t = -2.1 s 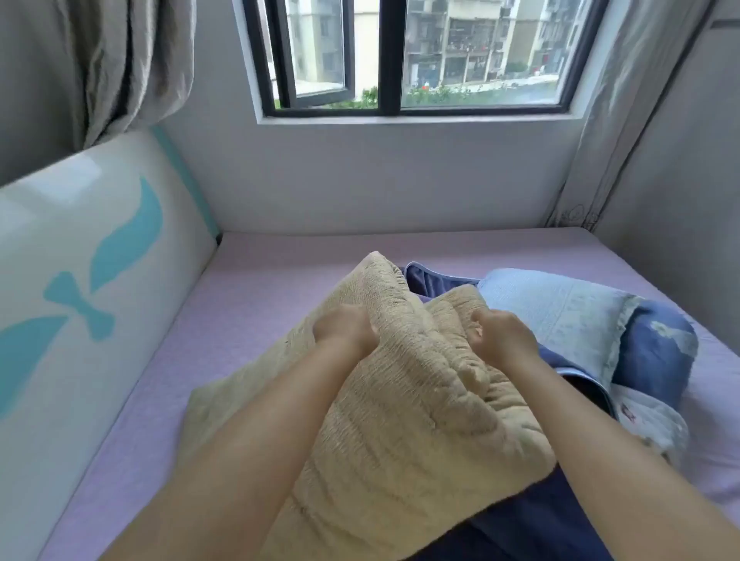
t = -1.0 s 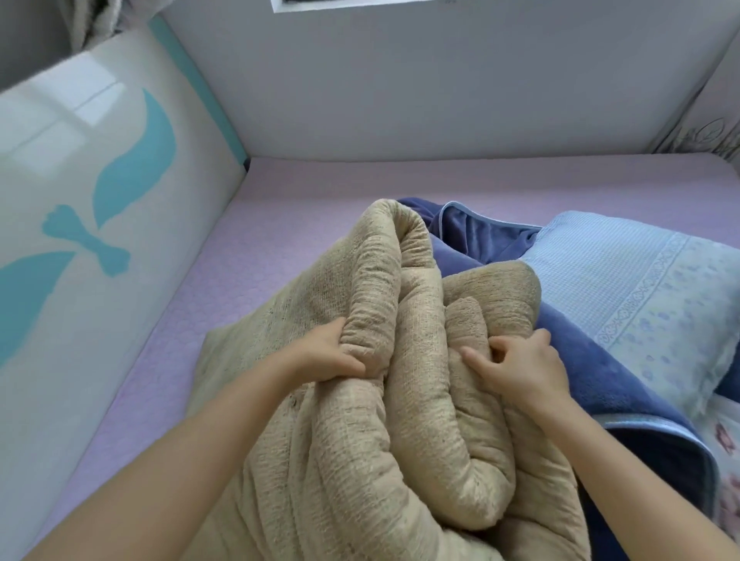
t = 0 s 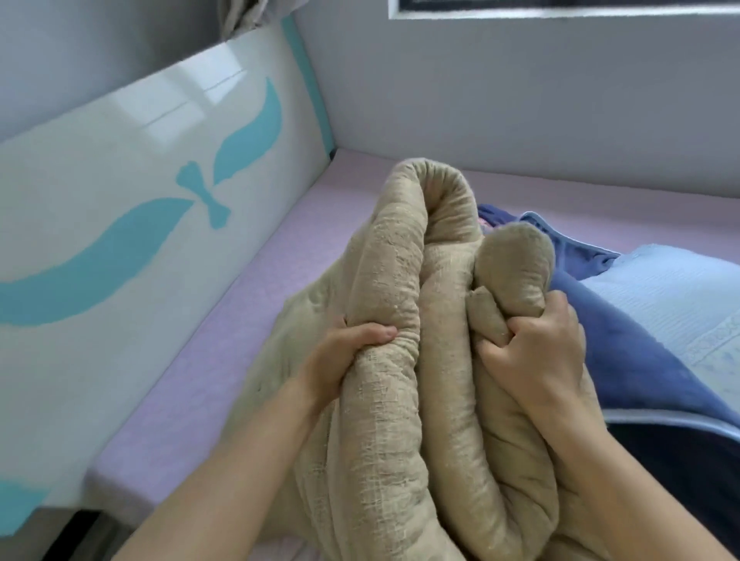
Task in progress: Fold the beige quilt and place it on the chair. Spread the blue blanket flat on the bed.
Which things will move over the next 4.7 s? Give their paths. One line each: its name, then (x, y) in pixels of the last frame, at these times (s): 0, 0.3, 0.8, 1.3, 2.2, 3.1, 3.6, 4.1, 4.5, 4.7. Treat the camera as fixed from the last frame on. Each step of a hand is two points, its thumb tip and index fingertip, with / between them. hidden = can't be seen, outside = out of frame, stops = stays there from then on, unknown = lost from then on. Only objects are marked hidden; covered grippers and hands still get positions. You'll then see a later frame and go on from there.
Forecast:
beige quilt: (410, 387) hidden hidden hidden hidden outside outside outside hidden hidden
left hand: (394, 343)/(405, 339) (84, 507)/(111, 490) unknown
right hand: (477, 330)/(502, 347) (245, 417)/(309, 429) unknown

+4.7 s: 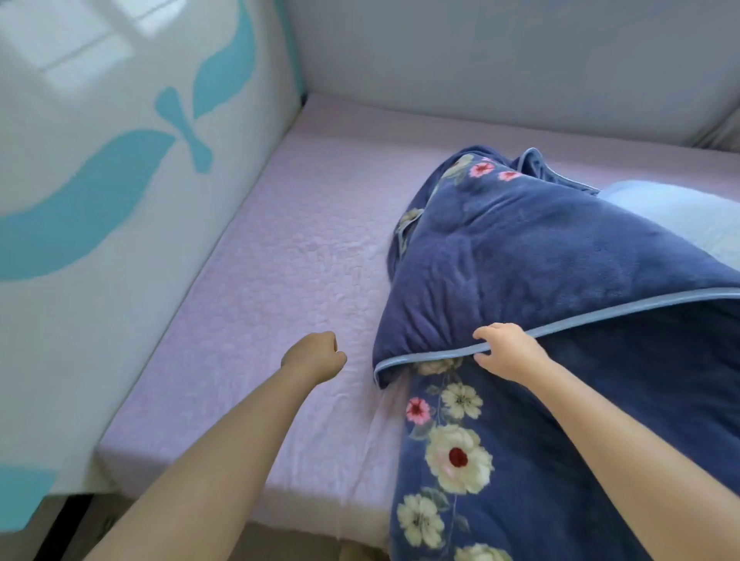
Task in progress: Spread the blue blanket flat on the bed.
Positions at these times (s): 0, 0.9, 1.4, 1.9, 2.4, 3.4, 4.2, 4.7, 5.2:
blue floral blanket: (572, 341) (532, 305) (486, 193) (476, 288) (482, 326) (327, 365) (337, 394) (253, 369) (295, 369)
left hand: (335, 351)/(328, 350) (432, 292)/(445, 308) (404, 73)/(399, 90) (408, 274)/(403, 285) (492, 395)/(461, 384) (223, 297)/(238, 304) (246, 458)/(245, 450) (108, 365)/(103, 363) (155, 399)/(152, 386)
right hand: (476, 352)/(473, 335) (512, 276)/(502, 269) (466, 90)/(463, 85) (463, 250)/(457, 259) (515, 333)/(507, 333) (298, 289)/(306, 267) (282, 439)/(294, 449) (198, 394)/(206, 406) (240, 410)/(243, 422)

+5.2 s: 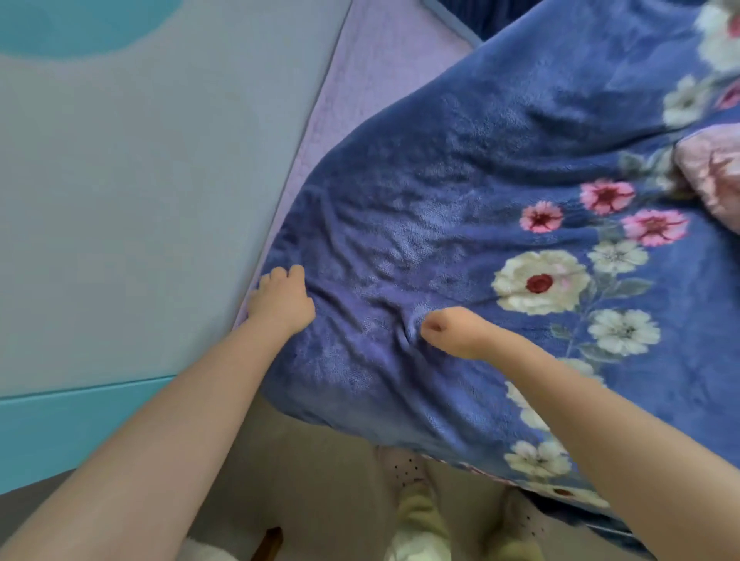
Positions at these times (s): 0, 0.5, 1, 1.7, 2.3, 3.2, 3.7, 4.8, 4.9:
blue floral blanket: (520, 278) (539, 259) (539, 259) (586, 11) outside (589, 14) outside outside outside
left hand: (304, 297)/(292, 275) (384, 161)/(371, 146) outside outside outside outside outside outside outside
right hand: (428, 326)/(435, 344) (515, 157)/(503, 160) outside outside outside outside outside outside outside

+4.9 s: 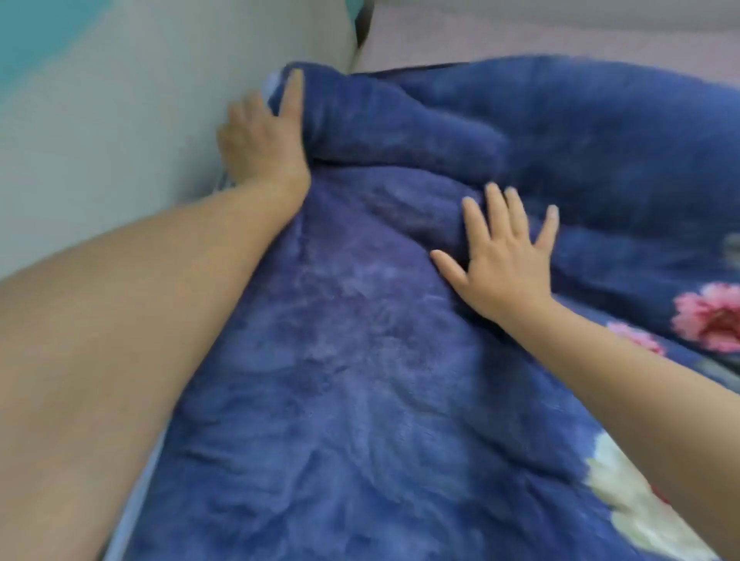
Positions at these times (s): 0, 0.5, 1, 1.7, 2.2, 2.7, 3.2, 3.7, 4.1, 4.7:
blue floral blanket: (451, 335) (450, 298) (489, 259) (485, 188) (465, 202) (451, 189) (463, 178) (495, 162) (474, 139) (463, 153)
left hand: (281, 129)/(287, 69) (381, 206)/(364, 181) (382, 174)/(369, 164) (385, 158)/(367, 156) (387, 163)/(377, 170) (406, 94)/(356, 93) (407, 95)/(363, 100) (418, 47)/(391, 50) (393, 62)/(368, 57) (438, 62)/(426, 76)
right hand: (435, 248)/(475, 195) (447, 250)/(468, 233) (478, 158)/(487, 159) (491, 45)/(514, 58) (480, 85)/(503, 97) (479, 84)/(505, 110) (479, 97)/(507, 107) (491, 93)/(520, 93) (486, 66)/(509, 66) (492, 46)/(510, 66)

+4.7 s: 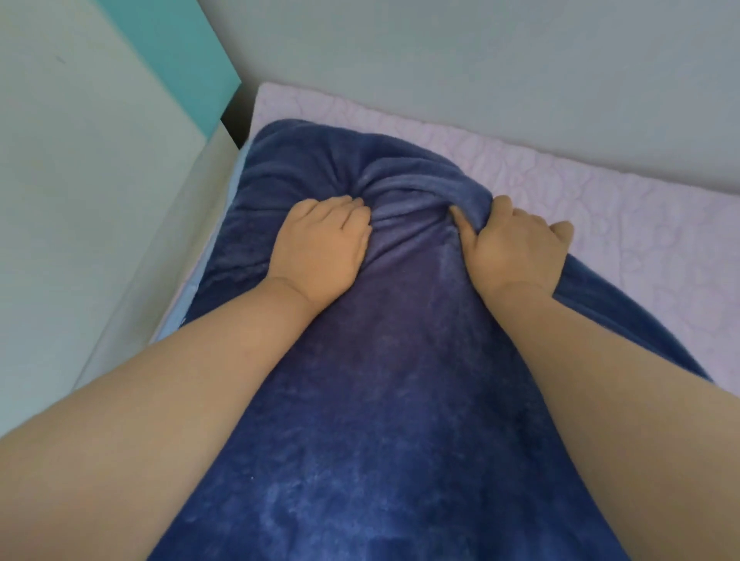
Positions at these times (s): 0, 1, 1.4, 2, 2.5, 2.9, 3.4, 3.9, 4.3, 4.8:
blue floral blanket: (399, 382) (422, 396) (452, 414) (485, 413) (496, 389) (488, 399) (450, 408) (433, 429) (410, 502) outside
left hand: (360, 222)/(346, 224) (408, 262)/(385, 233) (425, 261)/(385, 212) (425, 261)/(381, 215) (416, 259)/(376, 224) (420, 257)/(379, 219) (420, 259)/(385, 211) (418, 352)/(399, 304) outside/(389, 484) (394, 538)/(380, 461)
right hand: (455, 200)/(485, 217) (589, 369)/(609, 407) (683, 325)/(686, 367) (659, 199)/(682, 218) (704, 165)/(724, 211) (659, 216)/(674, 219) (499, 349)/(528, 313) (502, 345)/(542, 282) (502, 331)/(541, 281) outside

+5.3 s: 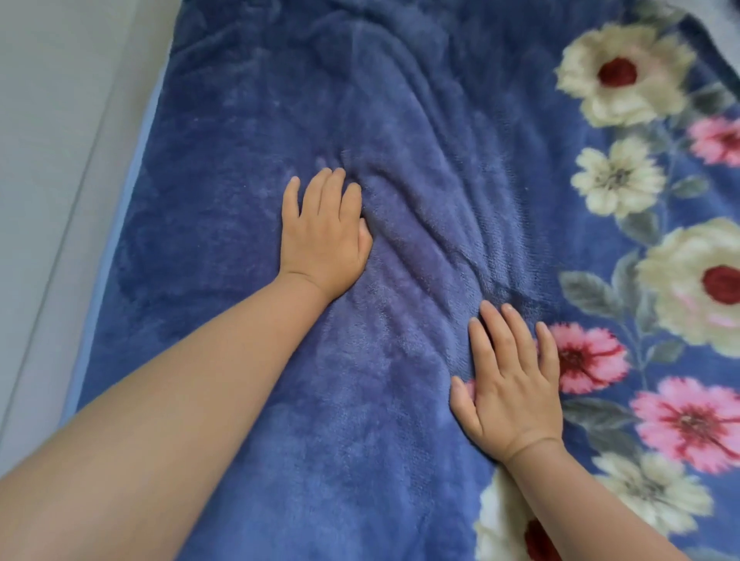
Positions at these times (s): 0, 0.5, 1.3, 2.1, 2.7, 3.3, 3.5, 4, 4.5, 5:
left hand: (353, 227)/(339, 212) (348, 233)/(338, 223) outside/(391, 494) (408, 550)/(385, 455) outside/(385, 470) outside/(389, 494) outside/(392, 533) outside outside outside
right hand: (452, 368)/(477, 316) (452, 367)/(475, 318) (451, 381)/(469, 302) outside outside outside outside outside outside outside

